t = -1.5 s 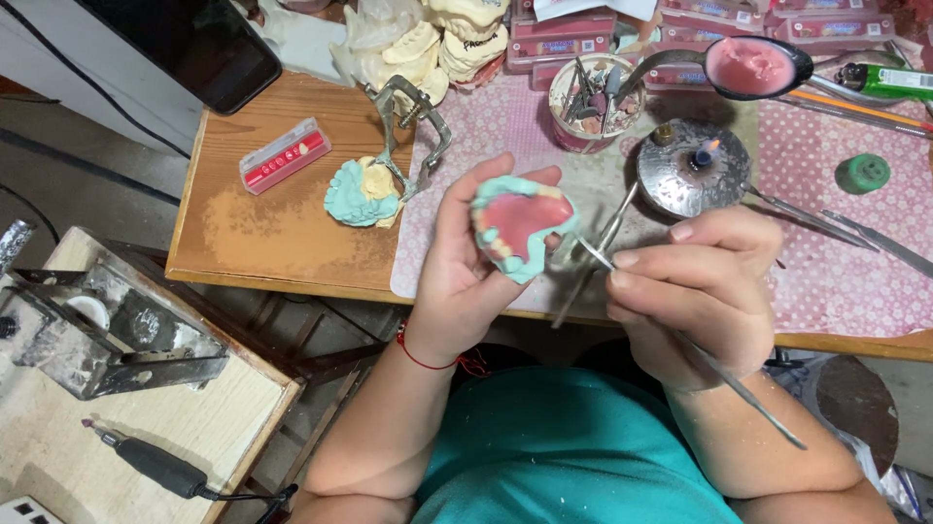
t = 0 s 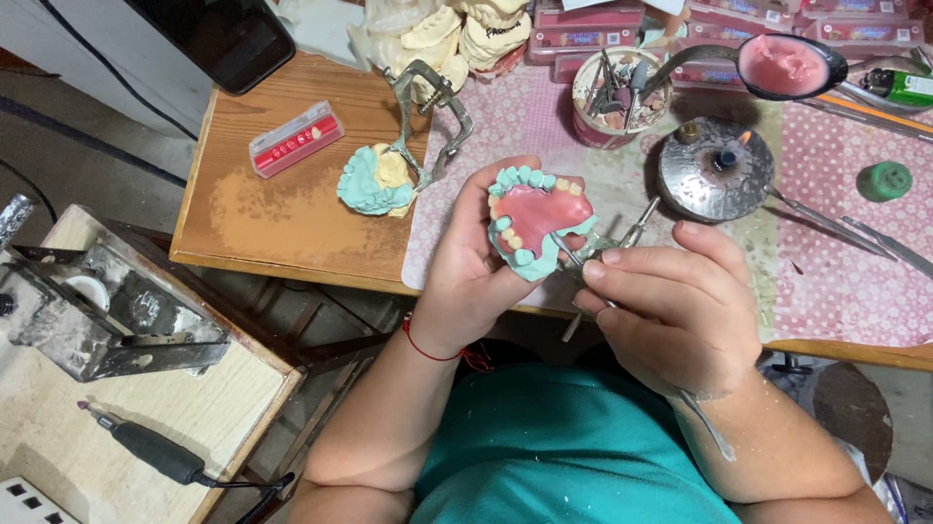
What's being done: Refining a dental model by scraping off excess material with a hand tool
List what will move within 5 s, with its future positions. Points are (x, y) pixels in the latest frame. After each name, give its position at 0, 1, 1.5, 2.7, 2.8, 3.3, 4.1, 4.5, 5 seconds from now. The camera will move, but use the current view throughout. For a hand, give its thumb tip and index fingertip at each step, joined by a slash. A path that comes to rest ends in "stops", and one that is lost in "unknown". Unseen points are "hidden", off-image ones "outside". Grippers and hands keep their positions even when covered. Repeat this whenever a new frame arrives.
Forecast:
long double-ended metal wax carver: (646, 345) (657, 349) (664, 353) (688, 371) (685, 370) (696, 369) (708, 369) (737, 369) (698, 296)
left hand: (554, 256)/(531, 171) (554, 262)/(539, 175) (558, 262)/(543, 177) (567, 260)/(506, 193) (566, 262)/(506, 193) (573, 262)/(510, 195) (575, 263)/(510, 198) (562, 260)/(504, 173) (554, 258)/(530, 176)
right hand: (584, 279)/(594, 288) (588, 300)/(607, 330) (589, 305)/(618, 331) (610, 327)/(636, 323) (609, 328)/(637, 324) (617, 329)/(656, 328) (621, 327)/(654, 322) (647, 333)/(677, 324) (643, 274)/(667, 256)

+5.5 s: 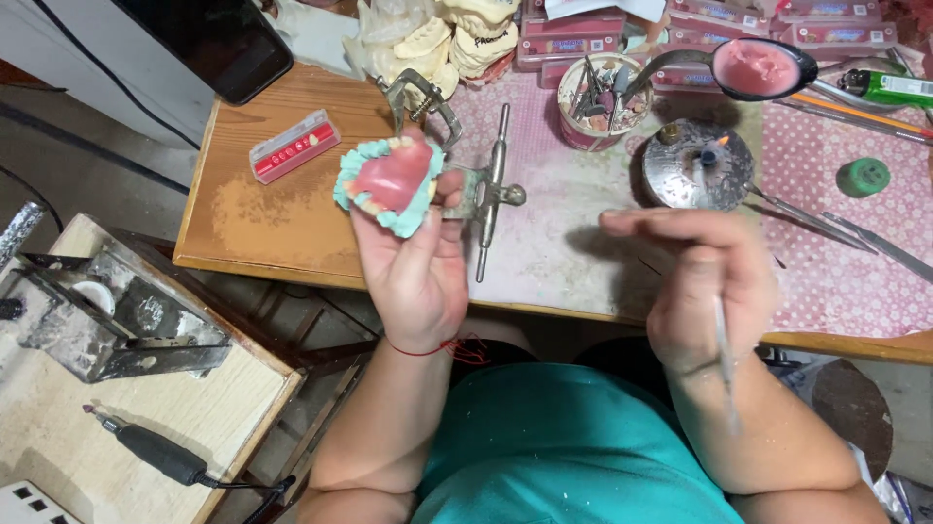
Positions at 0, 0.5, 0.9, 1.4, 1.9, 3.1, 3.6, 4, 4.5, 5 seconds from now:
teal dental model with pink wax palate on a metal hinge: (391, 182) (431, 199) (433, 199) (458, 194) (534, 210) (581, 231) stops
long double-ended metal wax carver: (720, 323) (581, 345) (822, 420) outside hidden (795, 312) (783, 298) (779, 276) (765, 234) (769, 223)
left hand: (441, 214)/(387, 158) (465, 231)/(393, 161) (481, 234)/(402, 157) (511, 232)/(441, 142) (559, 256)/(509, 156) (574, 258)/(586, 178) (568, 258)/(592, 190) (566, 261)/(590, 189) stops
right hand: (688, 250)/(652, 234) (537, 321)/(557, 336) (786, 369)/(808, 408) outside outside (694, 265)/(729, 257) (670, 250)/(714, 252) (667, 235)/(715, 236) (661, 221)/(709, 216) (650, 218)/(703, 215)

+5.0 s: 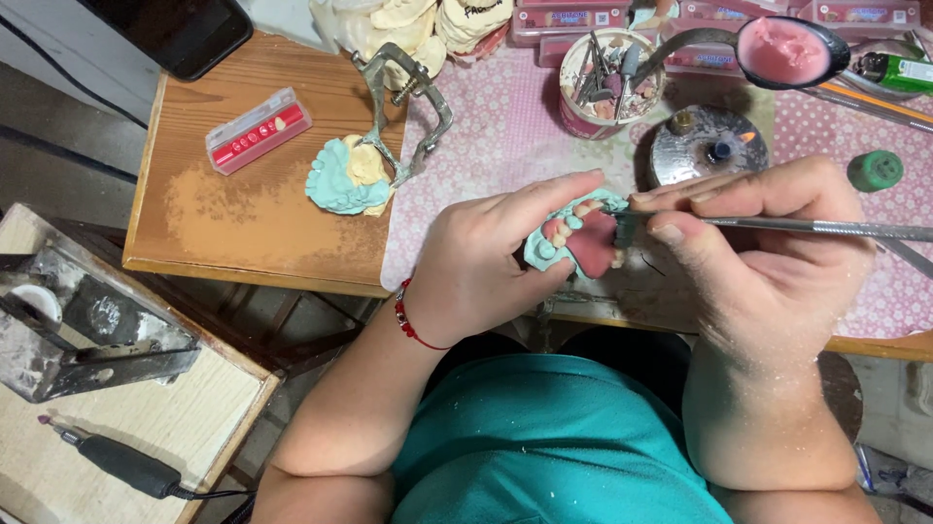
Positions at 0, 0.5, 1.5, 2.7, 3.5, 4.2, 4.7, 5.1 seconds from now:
teal dental model with pink wax palate on a metal hinge: (579, 233) (582, 234) (614, 216) (595, 220) (596, 216) (586, 206) (580, 208) (578, 207)
long double-ended metal wax carver: (795, 226) (801, 205) (862, 268) (792, 263) (788, 254) (761, 284) (746, 251) (739, 248)
left hand: (555, 257)/(593, 185) (557, 257)/(594, 186) (593, 180)/(633, 174) (602, 207)/(609, 197) (595, 195)/(613, 193) (576, 167)/(602, 163) (574, 168)/(595, 167) (570, 166)/(592, 166)
right hand: (660, 216)/(718, 214) (675, 204)/(726, 199) (761, 257)/(794, 240) (689, 249)/(725, 245) (688, 243)/(725, 239) (652, 256)/(698, 251) (649, 239)/(689, 236) (650, 238)/(689, 236)

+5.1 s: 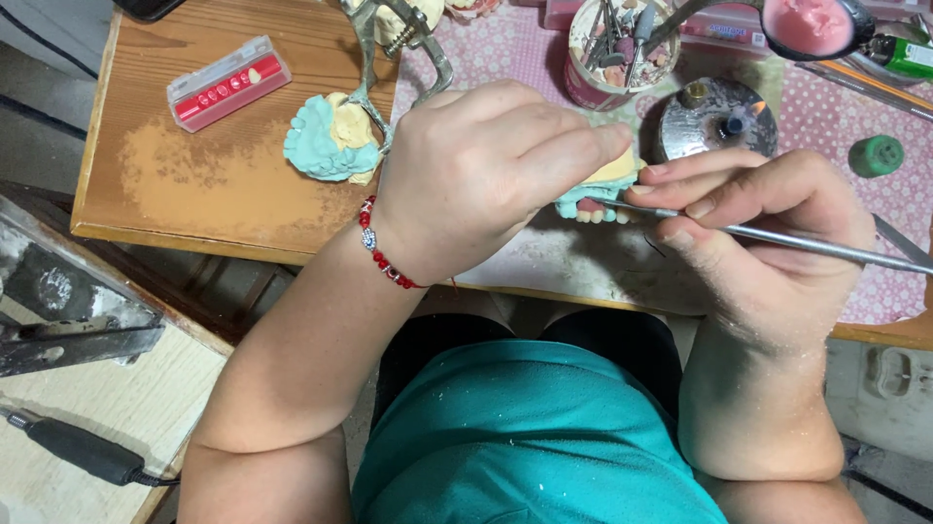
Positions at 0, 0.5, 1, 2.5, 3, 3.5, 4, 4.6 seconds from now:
teal dental model with pink wax palate on a metal hinge: (596, 186) (595, 183) (591, 183) (583, 187) (582, 185) (586, 150) (574, 145) (580, 196)
long double-ended metal wax carver: (767, 236) (764, 238) (768, 245) (763, 212) (767, 222) (921, 250) (782, 243) (821, 228)
left hand: (591, 140)/(615, 141) (579, 136)/(613, 134) (566, 134)/(613, 132) (596, 155)/(604, 146) (582, 147)/(601, 140) (543, 151)/(580, 103) (559, 194)/(592, 77) (578, 231)/(601, 122)
right hand: (670, 223)/(711, 222) (666, 226)/(710, 224) (663, 229)/(708, 228) (658, 209)/(716, 203) (654, 216)/(709, 212) (820, 238)/(863, 229) (789, 258)/(798, 252) (610, 224)/(643, 158)

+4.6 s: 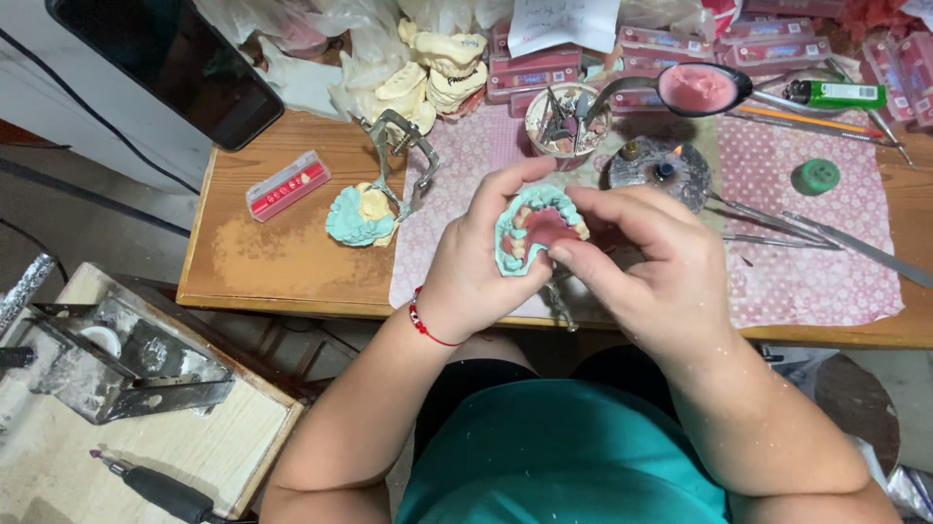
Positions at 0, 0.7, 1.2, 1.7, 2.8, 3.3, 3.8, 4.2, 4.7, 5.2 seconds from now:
teal dental model with pink wax palate on a metal hinge: (538, 227) (537, 227) (536, 234) (563, 220) (562, 223) (564, 218) (573, 220) stops
left hand: (545, 255)/(544, 173) (538, 248)/(537, 184) (546, 228)/(530, 185) (516, 177)/(582, 159) (526, 178)/(561, 167) (493, 175)/(570, 158) (552, 176)/(588, 163) (546, 179)/(585, 172) (570, 183)/(579, 177) (558, 181)/(579, 177)
right hand: (560, 244)/(577, 194) (559, 231)/(569, 211) (574, 265)/(586, 252) (567, 264)/(567, 256) (570, 255)/(567, 258) (587, 250)/(622, 219) (590, 240)/(644, 221) stops

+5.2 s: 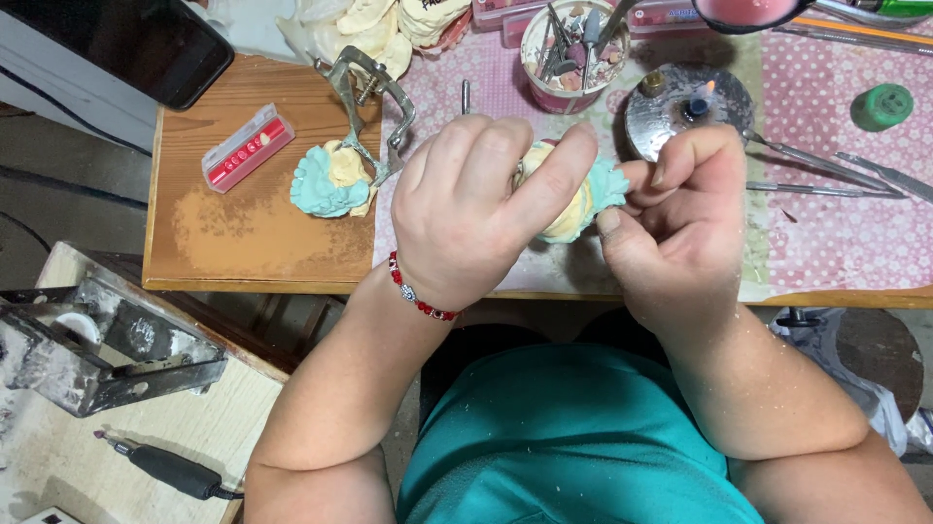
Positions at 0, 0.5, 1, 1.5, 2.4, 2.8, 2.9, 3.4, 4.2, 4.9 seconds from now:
teal dental model with pink wax palate on a metal hinge: (579, 192) (548, 168) (562, 174) (566, 175) (564, 180) (563, 180) (562, 182) (513, 175) (521, 203) (535, 211)
left hand: (558, 138)/(584, 132) (488, 159)/(538, 98) (506, 153)/(547, 98) (513, 170)/(547, 108) (509, 168)/(545, 114) (511, 169)/(545, 115) (516, 166)/(545, 114) (540, 216)/(536, 116) (558, 239)/(558, 159) (556, 243)/(569, 169)
right hand: (602, 214)/(665, 186) (586, 226)/(644, 184) (574, 233)/(654, 195) (572, 231)/(651, 198) (573, 232)/(657, 205) (573, 232)/(655, 206) (573, 235)/(654, 206) (619, 226)/(699, 208) (551, 235)/(577, 194) (561, 219)/(590, 206)

